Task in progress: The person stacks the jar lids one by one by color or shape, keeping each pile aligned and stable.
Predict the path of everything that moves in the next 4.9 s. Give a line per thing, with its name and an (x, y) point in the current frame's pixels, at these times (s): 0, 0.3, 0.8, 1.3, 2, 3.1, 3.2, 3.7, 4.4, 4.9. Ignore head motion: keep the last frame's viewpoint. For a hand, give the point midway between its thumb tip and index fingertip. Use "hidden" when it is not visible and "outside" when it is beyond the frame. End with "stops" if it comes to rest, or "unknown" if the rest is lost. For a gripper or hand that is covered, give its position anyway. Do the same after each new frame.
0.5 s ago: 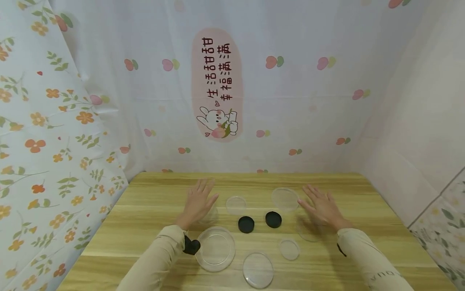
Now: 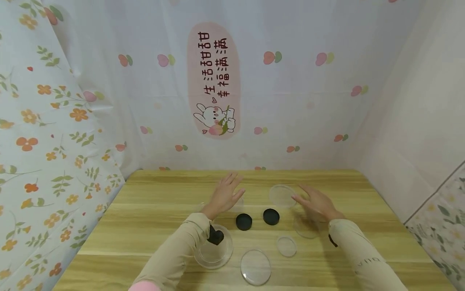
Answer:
large clear round lid: (283, 196) (283, 196) (283, 196) (283, 196) (280, 197) (277, 194) (277, 193) (274, 190) (267, 193) (254, 200)
left hand: (247, 184) (260, 185) (269, 189) (273, 197) (272, 197) (268, 193) (268, 191) (264, 187) (256, 189) (245, 195)
right hand: (299, 191) (298, 188) (300, 189) (299, 195) (294, 196) (291, 189) (290, 188) (288, 185) (283, 188) (270, 195)

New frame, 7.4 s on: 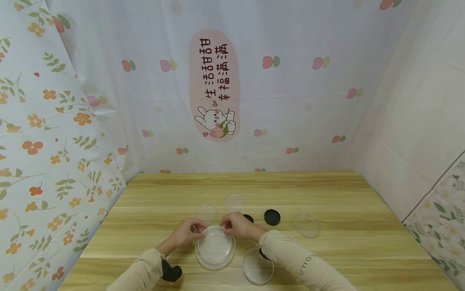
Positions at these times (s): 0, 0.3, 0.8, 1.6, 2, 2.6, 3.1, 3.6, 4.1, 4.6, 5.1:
glossy clear round lid: (258, 267) (258, 267) (258, 267) (258, 267) (258, 267) (258, 267) (258, 267) (258, 266) (258, 257) (259, 251) (258, 248)
left hand: (208, 234) (207, 235) (207, 234) (214, 225) (226, 221) (252, 236) (255, 242) (254, 247) (252, 244) (251, 242) (252, 235)
right hand: (225, 230) (225, 231) (226, 230) (238, 221) (249, 221) (265, 232) (263, 245) (263, 249) (265, 243) (266, 238) (267, 234)

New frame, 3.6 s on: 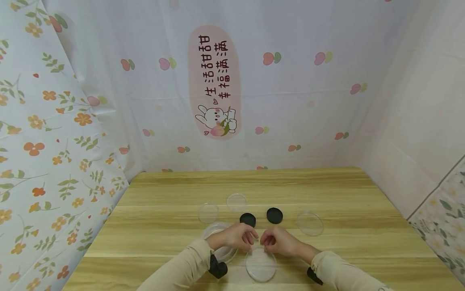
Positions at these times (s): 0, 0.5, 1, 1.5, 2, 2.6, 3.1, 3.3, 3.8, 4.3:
glossy clear round lid: (261, 264) (261, 255) (261, 249) (260, 246) (254, 232) (233, 228) (220, 232) (219, 236) (218, 241) (218, 242)
left hand: (256, 246) (254, 243) (254, 240) (254, 234) (247, 222) (226, 217) (216, 221) (214, 225) (213, 231) (212, 233)
right hand: (266, 248) (267, 241) (268, 237) (269, 233) (264, 222) (242, 217) (231, 222) (229, 225) (228, 230) (228, 231)

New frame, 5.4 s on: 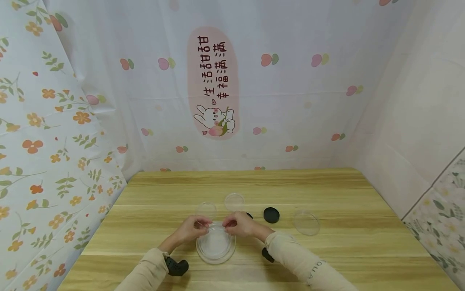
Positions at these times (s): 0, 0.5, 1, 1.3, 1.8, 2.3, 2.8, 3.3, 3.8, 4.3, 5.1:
medium clear round lid: (306, 222) (306, 222) (306, 222) (306, 222) (306, 222) (306, 222) (309, 223) (309, 223) (310, 219) (305, 217) (283, 215)
left hand: (212, 228) (222, 225) (244, 220) (259, 219) (285, 217) (300, 216) (302, 220) (303, 222) (304, 218) (297, 211) (275, 206)
right hand: (227, 229) (242, 228) (274, 221) (292, 215) (314, 210) (322, 214) (323, 220) (322, 221) (323, 216) (316, 212) (295, 208)

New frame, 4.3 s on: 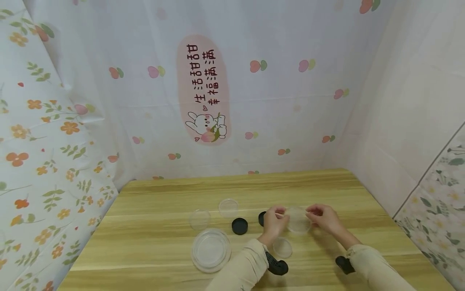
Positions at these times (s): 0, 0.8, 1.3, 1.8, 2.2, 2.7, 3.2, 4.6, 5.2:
medium clear round lid: (298, 220) (276, 219) (257, 219) (241, 225) (227, 229) (215, 240) (209, 245) stops
left hand: (291, 214) (269, 211) (252, 210) (236, 217) (224, 223) (211, 232) (203, 236) (203, 240) (201, 235)
right hand: (310, 214) (288, 211) (270, 212) (252, 217) (240, 223) (227, 231) (221, 236) (220, 239) (221, 233)

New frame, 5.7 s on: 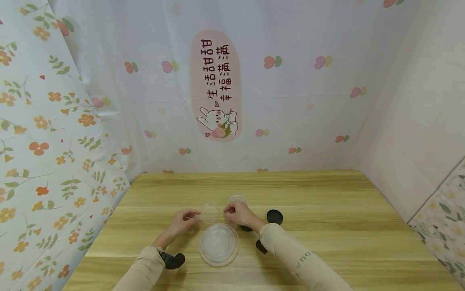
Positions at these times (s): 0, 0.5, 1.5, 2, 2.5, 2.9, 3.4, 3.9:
small clear round lid: (209, 213) (209, 213) (209, 214) (209, 212) (210, 210) (213, 217) (215, 225) (217, 233)
left hand: (201, 217) (200, 213) (201, 213) (201, 212) (204, 208) (206, 213) (208, 217) (210, 223)
right hand: (227, 216) (220, 208) (221, 211) (221, 209) (222, 208) (225, 211) (228, 216) (228, 224)

